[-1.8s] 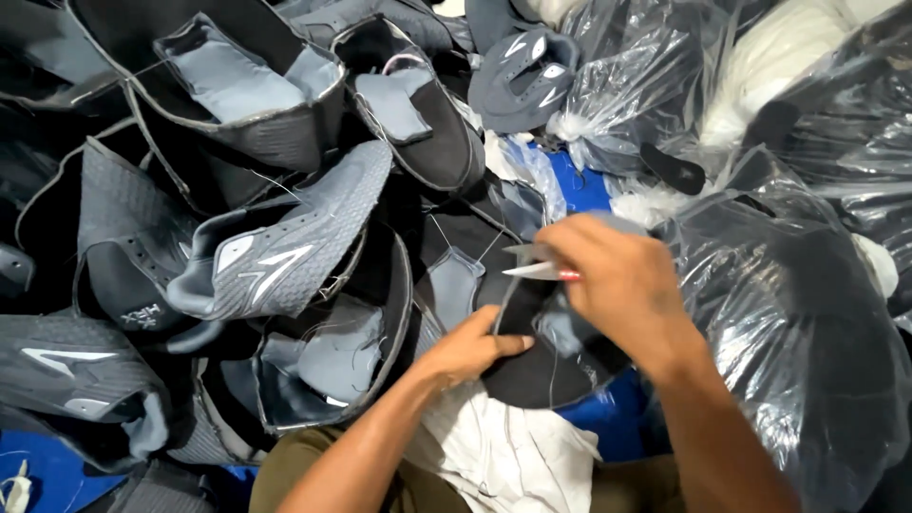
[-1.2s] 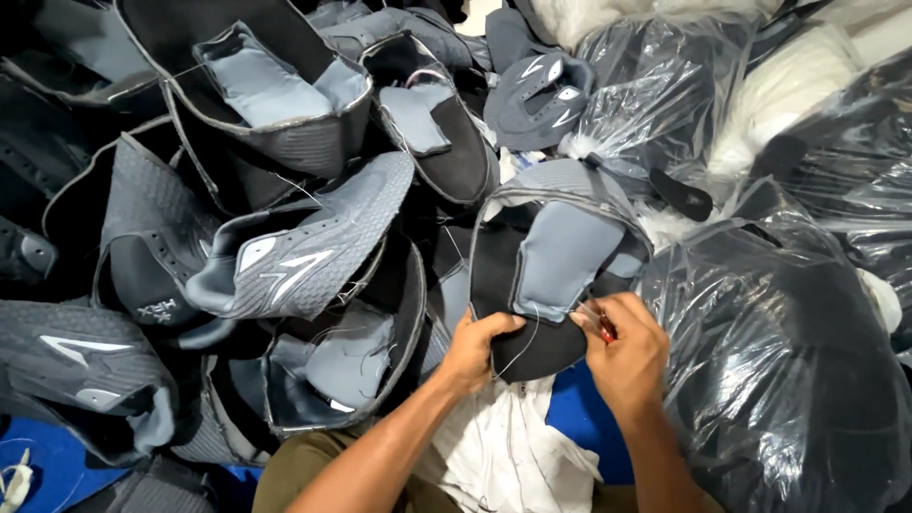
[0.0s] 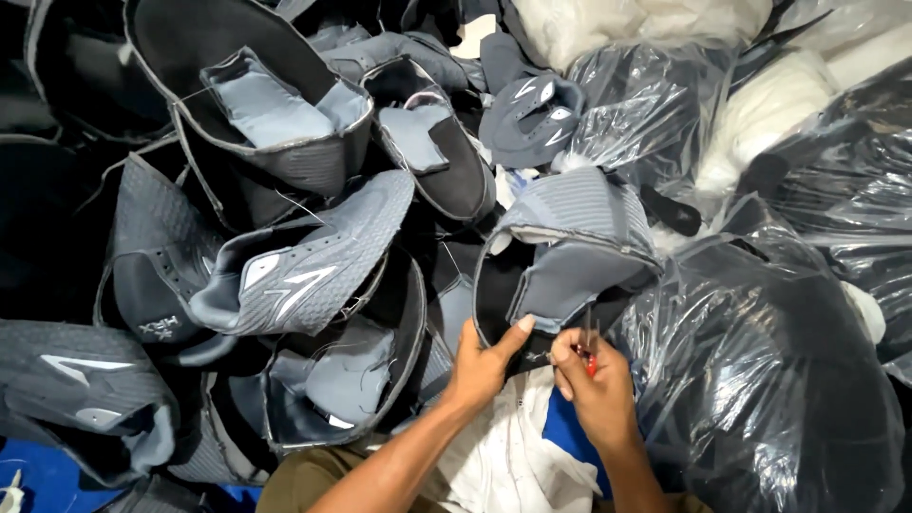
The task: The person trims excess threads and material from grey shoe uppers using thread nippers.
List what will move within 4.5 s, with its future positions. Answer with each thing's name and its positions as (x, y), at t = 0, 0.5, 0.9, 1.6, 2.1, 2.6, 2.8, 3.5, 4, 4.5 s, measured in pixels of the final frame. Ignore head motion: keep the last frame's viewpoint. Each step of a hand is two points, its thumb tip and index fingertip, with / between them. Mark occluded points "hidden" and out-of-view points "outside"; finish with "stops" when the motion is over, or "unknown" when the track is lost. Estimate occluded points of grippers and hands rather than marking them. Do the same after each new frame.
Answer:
red-handled thread nippers: (589, 353) (593, 361) (589, 354) (563, 345) (547, 363) (554, 346) (544, 342) (542, 352) (531, 348) (603, 366)
grey shoe upper with black lining: (566, 268) (555, 254) (564, 257) (508, 299) (503, 309) (501, 309) (497, 307) (500, 312) (504, 312) (506, 317)
left hand: (527, 322)/(524, 325) (523, 317)/(525, 324) (530, 322)/(531, 338) (504, 335)/(513, 312) (506, 339)/(509, 335) (511, 325)/(505, 324) (509, 325)/(504, 324) (511, 321)/(506, 320) (504, 313)/(506, 311) (497, 295)/(495, 302)
right hand: (558, 348)/(556, 353) (556, 346)/(542, 342) (553, 351)/(547, 343) (532, 338)/(531, 336) (517, 362)/(518, 356) (543, 358)/(557, 337) (532, 353)/(549, 335) (530, 356)/(545, 347) (518, 352)/(535, 341) (566, 364)/(582, 344)

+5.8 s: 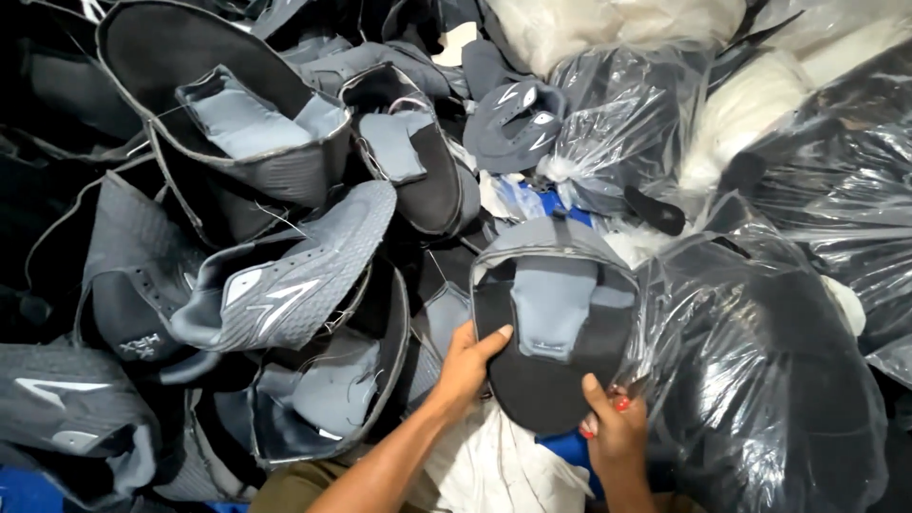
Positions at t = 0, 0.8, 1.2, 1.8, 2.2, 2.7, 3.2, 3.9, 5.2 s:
red-handled thread nippers: (623, 399) (564, 348) (566, 323) (572, 361) (572, 349) (573, 333) (621, 376) (618, 355) (703, 389)
grey shoe upper with black lining: (553, 322) (553, 355) (552, 358) (543, 370) (543, 373) (542, 367) (541, 358) (544, 362) (548, 361)
left hand: (510, 329)/(522, 324) (516, 339)/(530, 326) (529, 365)/(530, 305) (512, 347)/(516, 300) (514, 334)/(528, 312) (514, 342)/(522, 310) (506, 334)/(514, 305) (514, 342)/(522, 310) (491, 328)/(495, 302)
right hand: (598, 380)/(611, 384) (560, 344)/(543, 314) (530, 322)/(542, 323) (539, 359)/(543, 355) (557, 355)/(563, 344) (543, 325)/(545, 329) (579, 362)/(601, 347) (602, 355)/(622, 324) (672, 391)/(680, 371)

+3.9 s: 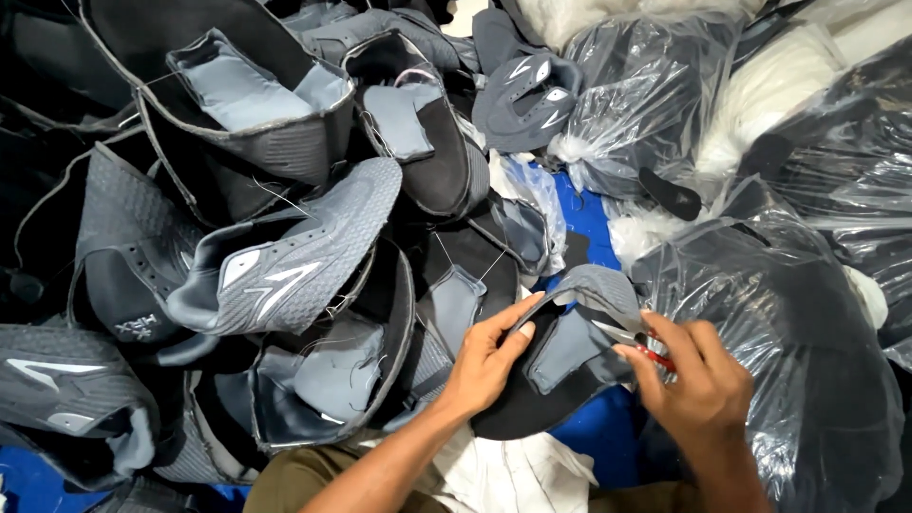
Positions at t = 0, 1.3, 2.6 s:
red-handled thread nippers: (641, 349) (728, 387) (635, 407)
grey shoe upper with black lining: (560, 352) (563, 350) (578, 343)
left hand: (529, 330)/(538, 296) (505, 313)/(510, 286) (541, 343)/(551, 341)
right hand: (623, 348)/(647, 316) (694, 388)/(704, 367) (607, 389)/(614, 395)

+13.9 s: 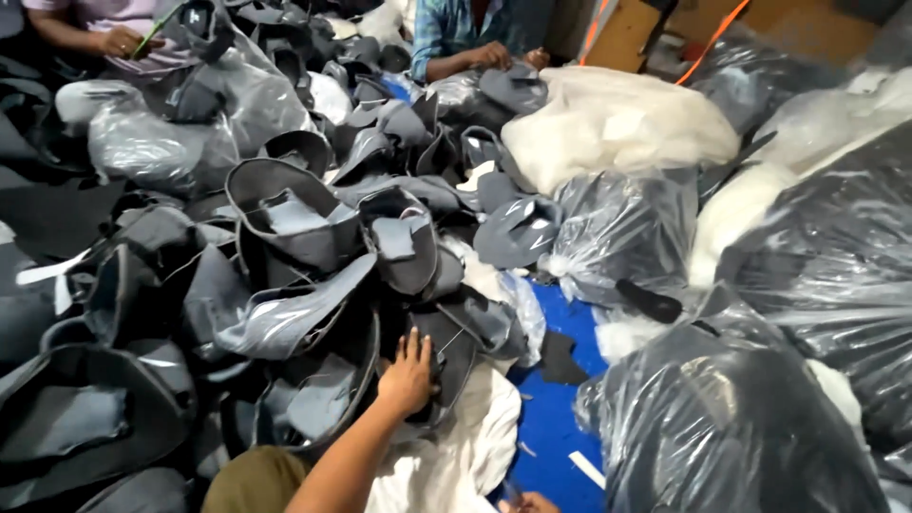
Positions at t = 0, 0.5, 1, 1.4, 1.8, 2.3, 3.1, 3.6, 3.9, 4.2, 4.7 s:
red-handled thread nippers: hidden hidden (516, 493) (527, 470) (553, 503) outside outside outside (546, 458) (489, 402) (485, 401)
grey shoe upper with ribbed heel: (484, 322) (488, 320) (485, 325) (457, 192) (437, 284) stops
grey shoe upper with loose threads: (435, 363) (435, 363) (435, 363) (435, 363) (442, 428) (454, 423) (444, 378) (427, 363) stops
left hand: (444, 382)/(430, 322) (486, 357)/(481, 326) (480, 353)/(475, 347) (435, 244)/(430, 255) outside/(449, 508) outside/(462, 512) (472, 415)/(475, 395) (465, 423)/(473, 392) (464, 426)/(475, 390) (462, 425)/(473, 395) (464, 427)/(473, 401)

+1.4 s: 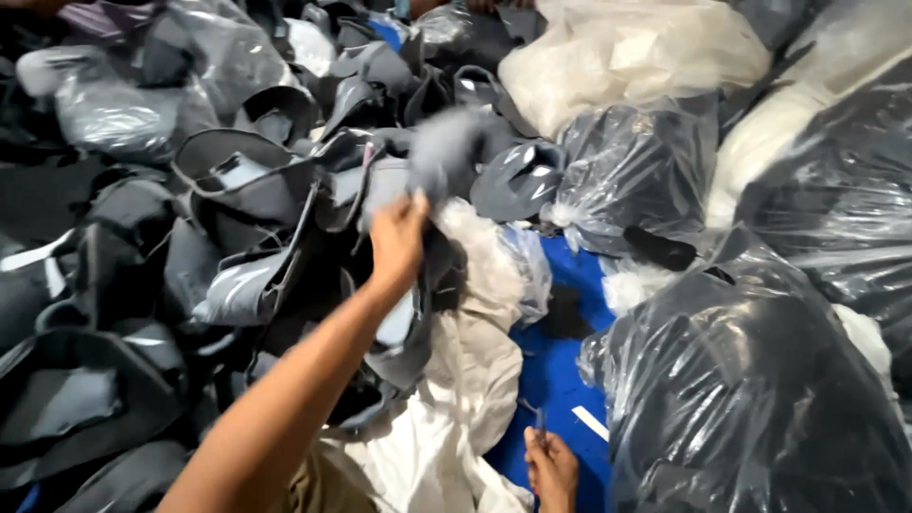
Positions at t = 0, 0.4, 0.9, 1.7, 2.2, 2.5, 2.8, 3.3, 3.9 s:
red-handled thread nippers: (542, 435) (567, 469) (566, 483) (600, 498) (620, 483) (555, 432) (494, 377) stops
grey shoe upper with ribbed heel: (445, 154) (431, 257) stops
grey shoe upper with loose threads: (403, 316) (431, 424) (444, 415) (430, 361) (408, 347) (403, 353) (402, 354) (407, 355) (395, 365)
left hand: (425, 215)/(421, 226) (440, 500)/(457, 485) (454, 507)/(471, 490) (480, 387)/(483, 365) (473, 396)/(480, 364) (471, 400)/(482, 362) (470, 399)/(479, 368) (471, 400)/(480, 373) (474, 391)/(481, 366)
right hand: (531, 434)/(531, 441) (568, 446)/(544, 441) (549, 470)/(565, 486) (586, 503)/(593, 509) (593, 471)/(596, 463) (541, 439)/(554, 413) (487, 388)/(497, 369) stops

